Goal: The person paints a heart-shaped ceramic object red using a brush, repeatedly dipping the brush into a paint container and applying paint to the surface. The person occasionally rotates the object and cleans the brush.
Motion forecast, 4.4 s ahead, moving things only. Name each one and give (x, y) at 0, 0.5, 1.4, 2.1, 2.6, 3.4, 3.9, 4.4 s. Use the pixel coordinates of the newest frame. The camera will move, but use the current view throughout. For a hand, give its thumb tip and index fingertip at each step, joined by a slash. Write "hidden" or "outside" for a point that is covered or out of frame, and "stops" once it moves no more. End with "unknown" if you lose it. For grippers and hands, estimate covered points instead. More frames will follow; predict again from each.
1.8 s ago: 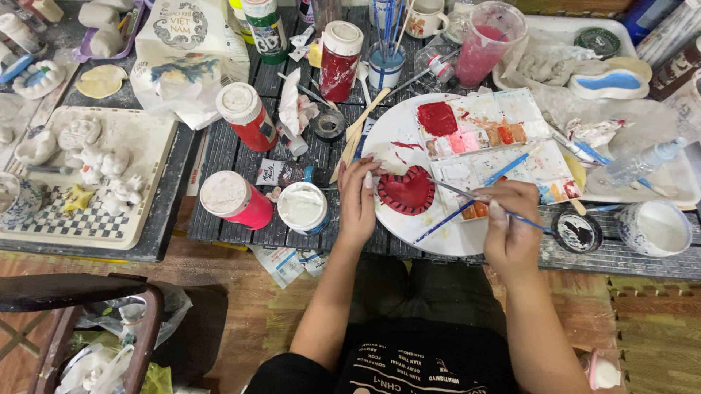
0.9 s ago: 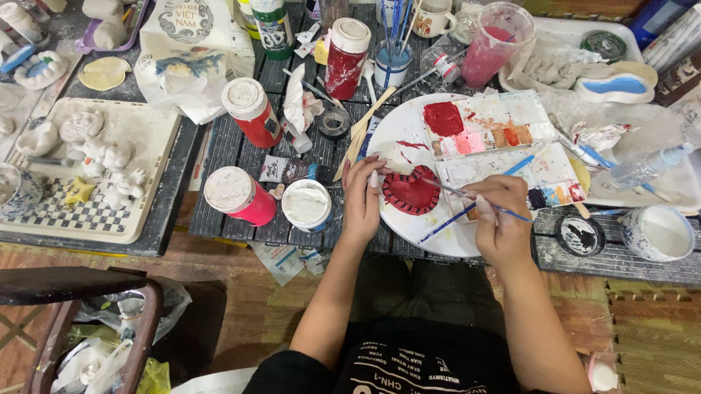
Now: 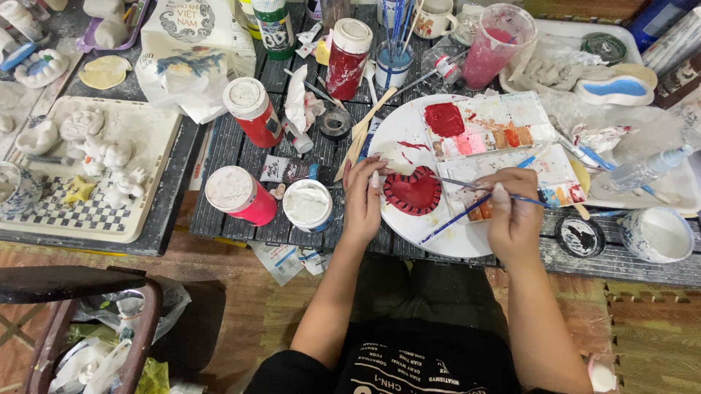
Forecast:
thin blue-handled paintbrush: (490, 190) (460, 201) (443, 200) (461, 188) (450, 189) (462, 189) (477, 188) (569, 228)
right hand: (496, 186)/(489, 187) (458, 198)/(455, 198) (443, 200)/(438, 196) (467, 183)/(468, 185) (449, 182)/(449, 186) (462, 181)/(460, 184) (480, 178)/(480, 181) (573, 225)/(571, 223)

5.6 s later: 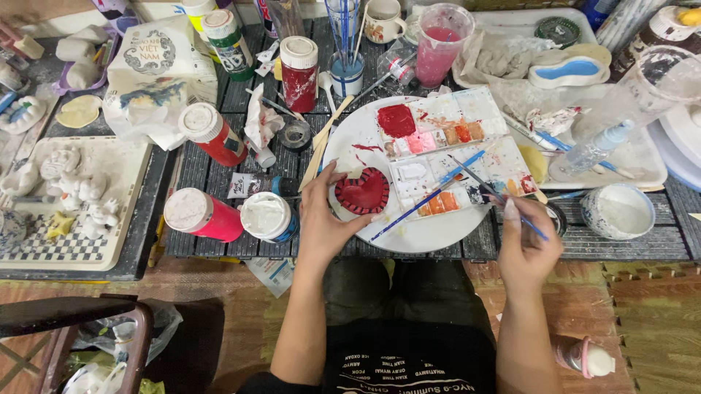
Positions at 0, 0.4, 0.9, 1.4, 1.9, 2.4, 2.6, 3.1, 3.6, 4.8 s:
thin blue-handled paintbrush: (498, 197) (542, 137) outside outside outside outside outside outside outside (415, 223)
paint-stained white tissue: (262, 120) (262, 120) (262, 120) (262, 120) (262, 120) (262, 120) (262, 120) (262, 120) hidden (323, 189)
left hand: (374, 221)/(332, 160) (372, 216)/(326, 161) (373, 209)/(353, 146) outside/(411, 1) (420, 25)/(422, 3) (422, 26)/(422, 5) (420, 28)/(422, 8) (343, 24)/(340, 21) (260, 90)/(262, 92) (328, 233)/(327, 212)
right hand: (510, 208)/(511, 199) (564, 121)/(571, 122) outside outside outside outside outside outside outside (447, 230)/(447, 235)

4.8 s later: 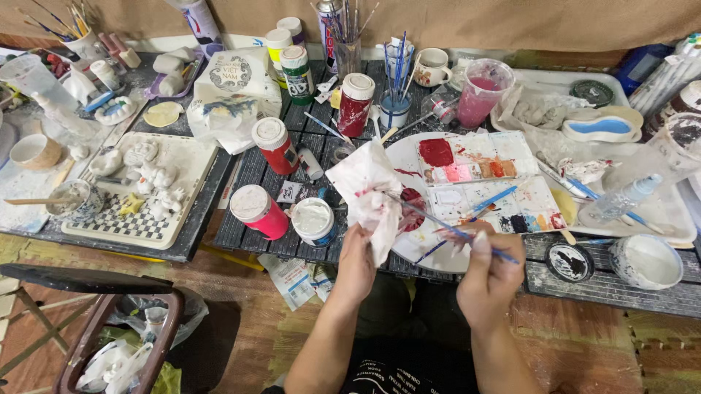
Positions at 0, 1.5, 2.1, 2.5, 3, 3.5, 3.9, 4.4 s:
thin blue-handled paintbrush: (451, 228) (586, 227) (485, 169) (463, 160) (469, 163) (460, 154) (460, 154) (559, 244)
red ceramic heart: (409, 210) (409, 210) (396, 211) (394, 208) (390, 204) (392, 202) (390, 202) (398, 206)
paint-stained white tissue: (369, 195) (340, 147) stops
left hand: (368, 234)/(369, 216) (395, 233)/(380, 174) (397, 233)/(377, 179) (400, 229)/(375, 180) (395, 221)/(367, 182) (394, 219)/(366, 181) (390, 217)/(361, 180) (386, 221)/(364, 180)
right hand: (480, 237)/(479, 242) (618, 258)/(612, 253) (495, 174)/(503, 171) (475, 167)/(478, 159) (478, 168)/(481, 164) (471, 163)/(472, 155) (468, 161)/(471, 154) (550, 235)/(560, 227)

